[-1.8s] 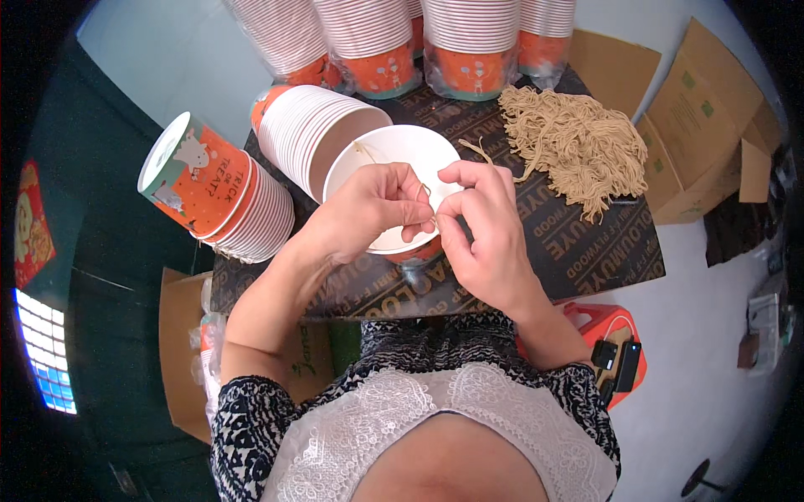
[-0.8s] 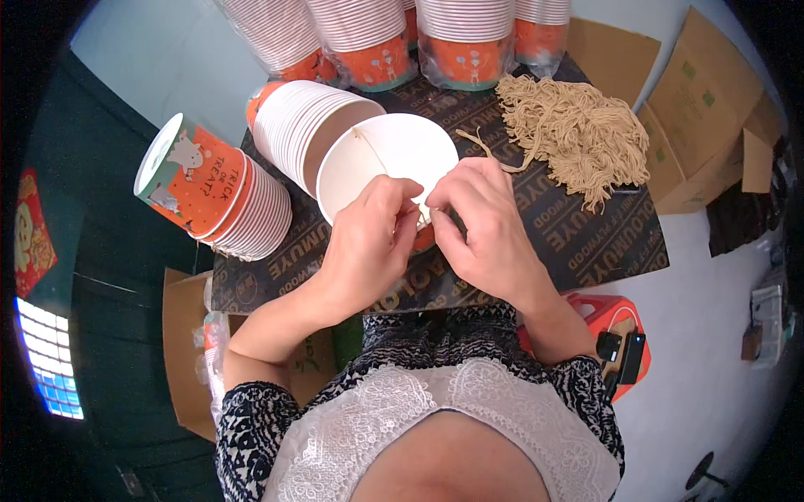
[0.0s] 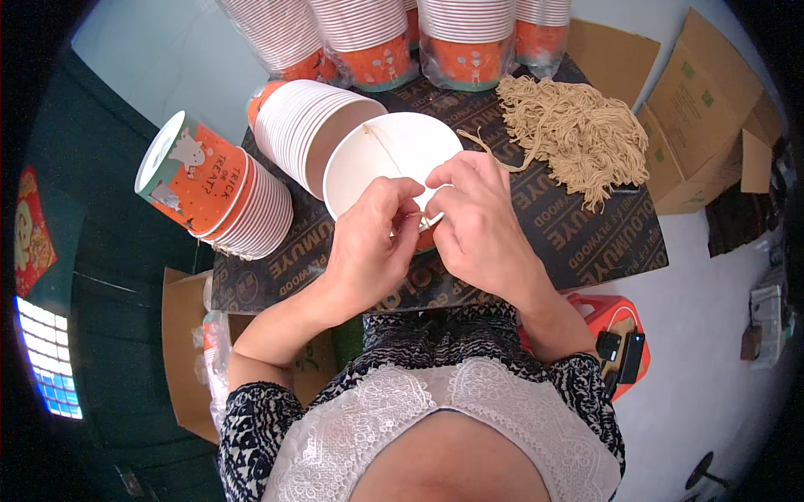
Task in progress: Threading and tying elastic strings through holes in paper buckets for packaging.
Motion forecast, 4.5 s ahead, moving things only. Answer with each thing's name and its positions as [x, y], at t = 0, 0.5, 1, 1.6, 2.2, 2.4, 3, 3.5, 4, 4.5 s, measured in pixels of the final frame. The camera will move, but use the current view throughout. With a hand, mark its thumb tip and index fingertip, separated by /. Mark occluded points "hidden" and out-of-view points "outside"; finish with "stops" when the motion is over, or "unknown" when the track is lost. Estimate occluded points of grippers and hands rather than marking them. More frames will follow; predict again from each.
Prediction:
tan elastic string: [396, 167] [394, 169] [389, 165] [412, 182] [355, 235] [347, 249] [358, 223] [377, 191] [381, 183] [397, 172]
left hand: [413, 218]/[415, 188] [414, 222]/[415, 195] [416, 219]/[416, 199] [415, 222]/[421, 213] [424, 220]/[427, 213] [420, 221]/[427, 214] [425, 219]/[430, 211] [421, 213]/[425, 208] [420, 204]/[423, 204] [420, 198]/[417, 205]
right hand: [441, 222]/[434, 208] [439, 217]/[439, 209] [439, 218]/[438, 202] [417, 147]/[397, 137] [445, 158]/[440, 155] [445, 199]/[440, 195] [450, 211]/[451, 210] [460, 235]/[461, 231] [448, 250]/[462, 235] [444, 249]/[443, 243]

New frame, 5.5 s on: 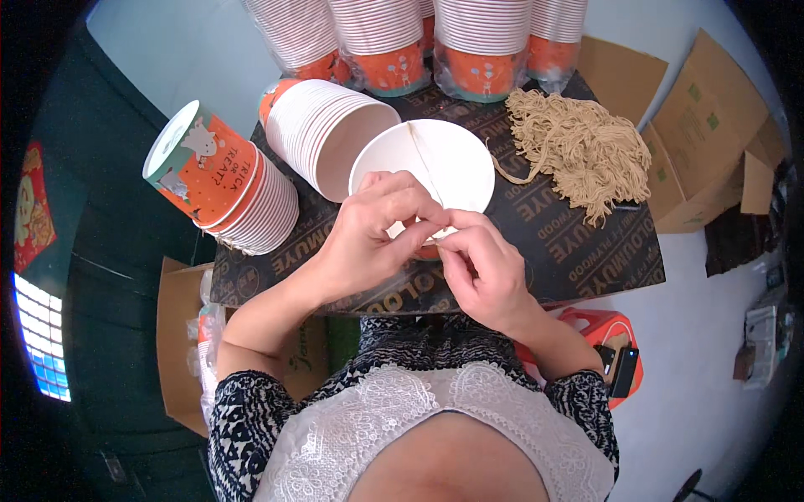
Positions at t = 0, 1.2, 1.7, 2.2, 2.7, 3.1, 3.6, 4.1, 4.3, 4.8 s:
orange Halloween paper bucket: [422, 178] [421, 183] [419, 182] [418, 180] [416, 180] [420, 183] [405, 182] [424, 198] [384, 225] [125, 288]
tan elastic string: [430, 176] [422, 180] [419, 180] [416, 176] [415, 180] [445, 211] [444, 227] [411, 217] [378, 249] hidden
left hand: [429, 230]/[436, 225] [423, 250]/[452, 220] [429, 241]/[450, 207] [422, 242]/[430, 231] [430, 253]/[434, 236] [423, 251]/[422, 247] [371, 201]/[346, 185] [365, 218]/[357, 233] [315, 249]/[315, 248] [112, 265]/[106, 266]
right hand: [442, 252]/[448, 242] [446, 246]/[452, 240] [446, 246]/[447, 240] [446, 247]/[447, 241] [444, 247]/[445, 243] [470, 229]/[477, 229] [442, 258]/[445, 256] [402, 300]/[401, 299] [392, 351]/[382, 347] [434, 242]/[417, 243]

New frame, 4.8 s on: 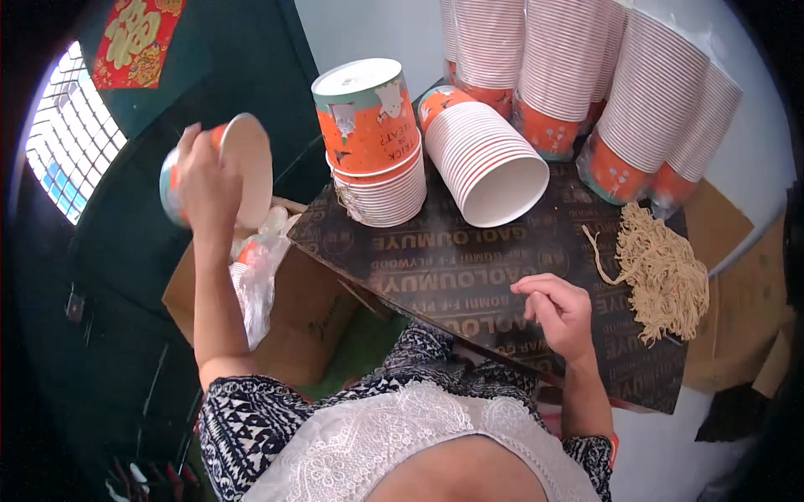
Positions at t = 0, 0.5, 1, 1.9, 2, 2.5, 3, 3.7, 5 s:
orange Halloween paper bucket: [220, 173] [326, 76] [357, 95] [364, 117] stops
orange Halloween paper bucket: [504, 191] [504, 191] [504, 191] [504, 191] [504, 191] [493, 191] [496, 190] [507, 212] [515, 246]
left hand: [224, 144]/[216, 141] [395, 76]/[387, 62] [375, 50]/[355, 37] [488, 164]/[485, 135] [492, 169]/[487, 137] [487, 189]/[488, 154] [485, 184]/[487, 155] [471, 178]/[477, 154] [492, 278]/[467, 276]
right hand: [536, 295]/[523, 290] [540, 293]/[527, 291] [532, 298]/[525, 296] [528, 254]/[528, 241] [536, 228]/[535, 212] [518, 174]/[516, 163] [517, 168]/[515, 164] [530, 213]/[530, 200] [608, 234]/[604, 237]

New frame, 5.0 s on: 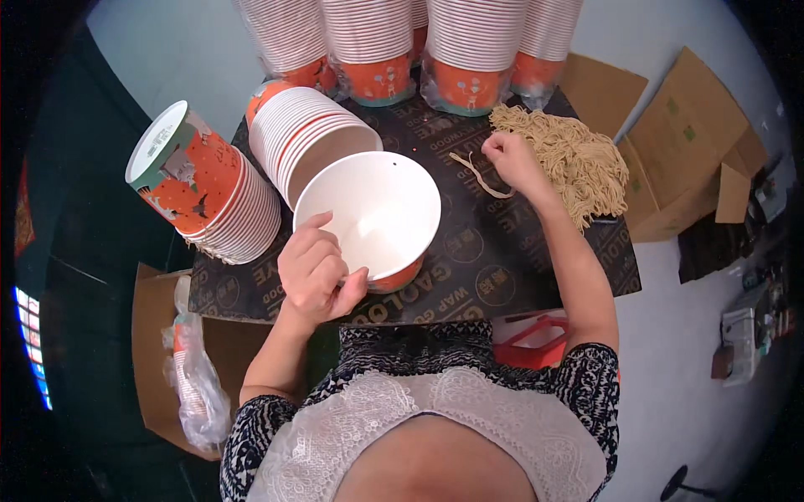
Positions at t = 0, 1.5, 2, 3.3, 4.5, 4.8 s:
orange Halloween paper bucket: [369, 220] [375, 212] [380, 211] [392, 210] [385, 202] [385, 203]
tan elastic string: hidden [497, 244] [503, 239] [498, 237] [436, 250] [444, 235]
left hand: [364, 264]/[337, 275] [351, 271]/[353, 263] [316, 260]/[350, 233] [376, 226]/[381, 222] [406, 236]/[399, 235] [418, 247]/[404, 255]
right hand: [484, 150]/[482, 153] [448, 280]/[450, 285] [466, 269]/[468, 272] [438, 266]/[447, 249] [456, 254]/[446, 253] [462, 209]/[441, 215]

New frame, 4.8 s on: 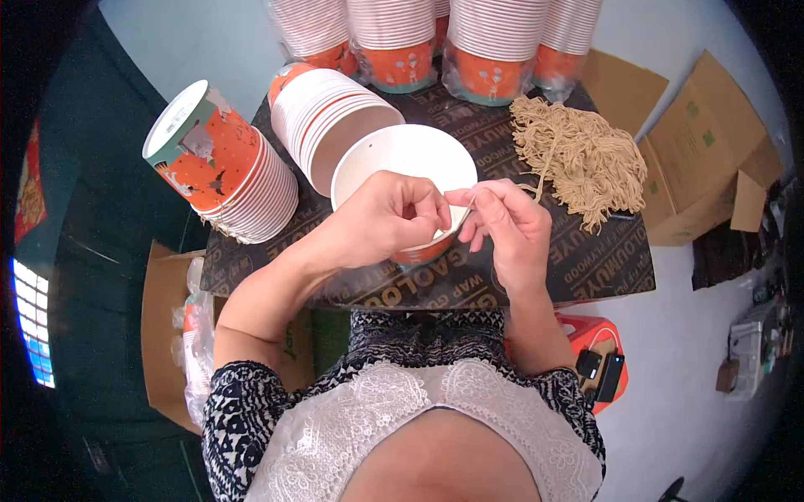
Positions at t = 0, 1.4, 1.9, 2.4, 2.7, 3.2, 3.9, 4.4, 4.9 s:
orange Halloween paper bucket: [404, 183] [420, 196] [420, 194] [421, 195] [424, 196] [426, 199] [411, 187] stops
tan elastic string: [462, 218] [495, 192] [493, 190] [495, 189] [493, 195] [495, 213] [470, 213] [461, 212] [460, 217]
left hand: [435, 229]/[421, 237] [483, 220]/[478, 222] [480, 222]/[474, 213] [482, 222]/[477, 212] [484, 218]/[477, 211] [484, 225]/[480, 219] [460, 216]/[465, 204] [447, 228]/[468, 187] [446, 234]/[475, 193]
right hand: [481, 193]/[460, 198] [511, 222]/[508, 203] [491, 224]/[492, 204] [491, 218]/[501, 212] [493, 223]/[503, 213] [490, 231]/[494, 226] [477, 216]/[478, 205] [477, 211]/[464, 196] [469, 216]/[450, 203]

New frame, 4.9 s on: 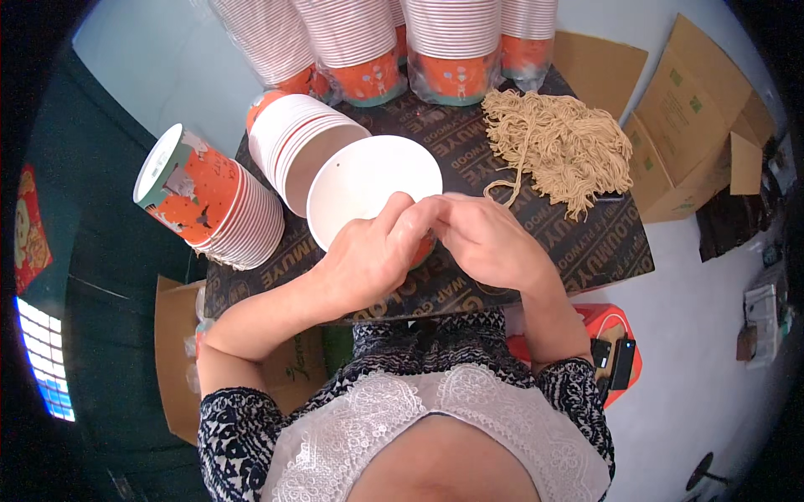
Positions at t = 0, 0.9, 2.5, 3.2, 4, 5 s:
left hand: [417, 242]/[437, 199] [419, 235]/[438, 192] [405, 215]/[417, 185] [402, 229]/[407, 220] [423, 226]/[417, 214] [421, 237]/[419, 228]
right hand: [438, 221]/[420, 211] [430, 220]/[429, 220] [433, 245]/[437, 237] [437, 236]/[444, 233] [436, 229]/[431, 227] [434, 233]/[431, 231]

